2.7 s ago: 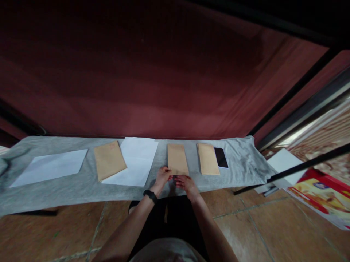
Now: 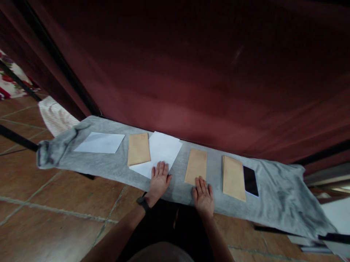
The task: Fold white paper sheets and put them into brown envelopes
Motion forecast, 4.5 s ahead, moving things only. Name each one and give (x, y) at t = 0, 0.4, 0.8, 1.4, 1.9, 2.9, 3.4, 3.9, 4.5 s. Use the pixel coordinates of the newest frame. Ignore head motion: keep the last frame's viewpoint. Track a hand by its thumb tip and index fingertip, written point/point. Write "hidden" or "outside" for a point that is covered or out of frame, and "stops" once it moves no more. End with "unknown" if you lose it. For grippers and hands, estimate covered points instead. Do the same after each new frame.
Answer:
brown envelope: (196, 167) (196, 167) (196, 167) (198, 166) (201, 165) (233, 175) stops
white paper sheet: (160, 155) (161, 156) (161, 156) (163, 156) (163, 156) (163, 156) (163, 156) (163, 156) (184, 172)
left hand: (171, 176)/(169, 166) (168, 174)/(168, 170) (171, 170)/(173, 165) (191, 186)/(193, 177) (191, 186)/(192, 173) (191, 186)/(192, 176) (186, 183)/(188, 172) (170, 177)/(174, 172) (200, 196)/(204, 192)
right hand: (195, 190)/(196, 179) (195, 189)/(195, 180) (196, 188)/(195, 179) (204, 179)/(205, 179) (205, 178)/(206, 182) (241, 190)/(246, 196) (245, 192)/(246, 197) unknown

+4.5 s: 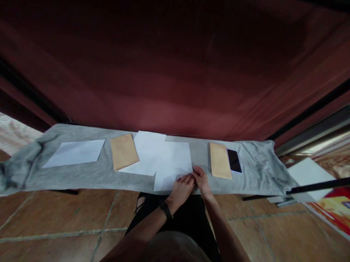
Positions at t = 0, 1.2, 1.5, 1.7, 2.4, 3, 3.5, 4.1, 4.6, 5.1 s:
white paper sheet: (174, 165) (182, 160) (182, 160) (182, 160) (182, 160) (182, 161) (183, 164) (182, 161) stops
left hand: (192, 184)/(195, 180) (177, 152)/(176, 145) (176, 150)/(172, 143) (176, 155)/(174, 148) (175, 175)/(171, 164) (165, 184)/(171, 178) (168, 176)/(171, 176) (167, 165)/(166, 153) (180, 167)/(182, 157) (176, 162)/(173, 153)
right hand: (193, 172)/(194, 169) (184, 153)/(186, 147) (191, 150)/(193, 145) (191, 149)/(194, 144) (191, 177)/(194, 167) (195, 181)/(196, 172) (204, 182)/(201, 171) (199, 167)/(198, 169) (184, 160)/(182, 155) (187, 159)/(190, 152)

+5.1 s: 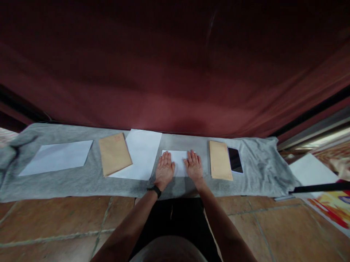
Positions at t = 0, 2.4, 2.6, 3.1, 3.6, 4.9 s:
white paper sheet: (179, 163) (188, 149) (184, 159) (179, 165) stops
left hand: (172, 164)/(170, 154) (173, 160)/(170, 152) (172, 167)/(168, 155) (173, 169)/(174, 157) (177, 166)/(177, 157) (173, 175)/(171, 164)
right hand: (185, 161)/(188, 152) (197, 158)/(192, 151) (195, 166)/(193, 160) (189, 168)/(187, 159) (182, 163)/(183, 155) (179, 167)/(180, 158)

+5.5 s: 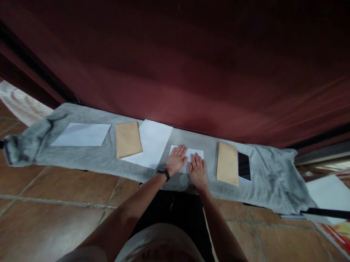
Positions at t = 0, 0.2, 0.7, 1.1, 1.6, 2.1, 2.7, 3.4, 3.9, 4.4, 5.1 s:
left hand: (187, 157)/(187, 149) (186, 164)/(187, 155) (186, 185)/(191, 175) (186, 185)/(192, 175) (183, 178)/(187, 169) unknown
right hand: (190, 164)/(192, 155) (191, 165)/(192, 156) (188, 163)/(185, 155) (190, 155)/(192, 147) (194, 177)/(194, 167) (195, 180)/(196, 171) (202, 168)/(199, 165) (202, 176)/(196, 171) (198, 173)/(197, 171) (198, 173)/(199, 165) (188, 168)/(192, 159)

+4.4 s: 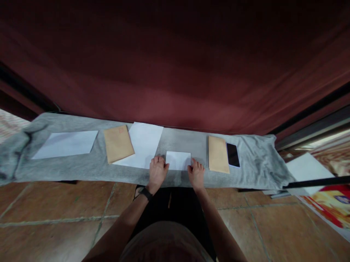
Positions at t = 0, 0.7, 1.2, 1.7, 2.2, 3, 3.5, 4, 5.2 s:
left hand: (167, 164)/(166, 162) (177, 166)/(174, 155) (175, 167)/(171, 155) (178, 166)/(178, 157) (176, 167)/(175, 158) (173, 171)/(180, 168) (175, 170)/(179, 168) (170, 158)/(170, 157) (180, 165)/(180, 157)
right hand: (191, 167)/(191, 160) (181, 163)/(184, 155) (184, 166)/(189, 157) (185, 165)/(189, 156) (185, 165)/(189, 156) (188, 165)/(190, 158) (184, 170)/(183, 163) (193, 163)/(190, 165) (181, 167)/(180, 157)

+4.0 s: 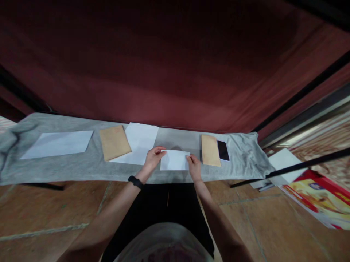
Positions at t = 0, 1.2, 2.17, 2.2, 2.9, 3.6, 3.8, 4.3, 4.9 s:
left hand: (167, 152)/(167, 152) (176, 161)/(176, 153) (171, 161)/(165, 152) (171, 161)/(165, 152) (180, 166)/(182, 158) (184, 163)/(182, 153) (182, 161)/(182, 153) (176, 158)/(175, 150) (169, 159)/(165, 150)
right hand: (188, 157)/(185, 160) (177, 162)/(176, 154) (183, 162)/(186, 154) (183, 162)/(187, 154) (176, 168)/(176, 158) (176, 167)/(177, 156) (177, 167)/(177, 156) (175, 165)/(180, 156) (175, 165)/(181, 156)

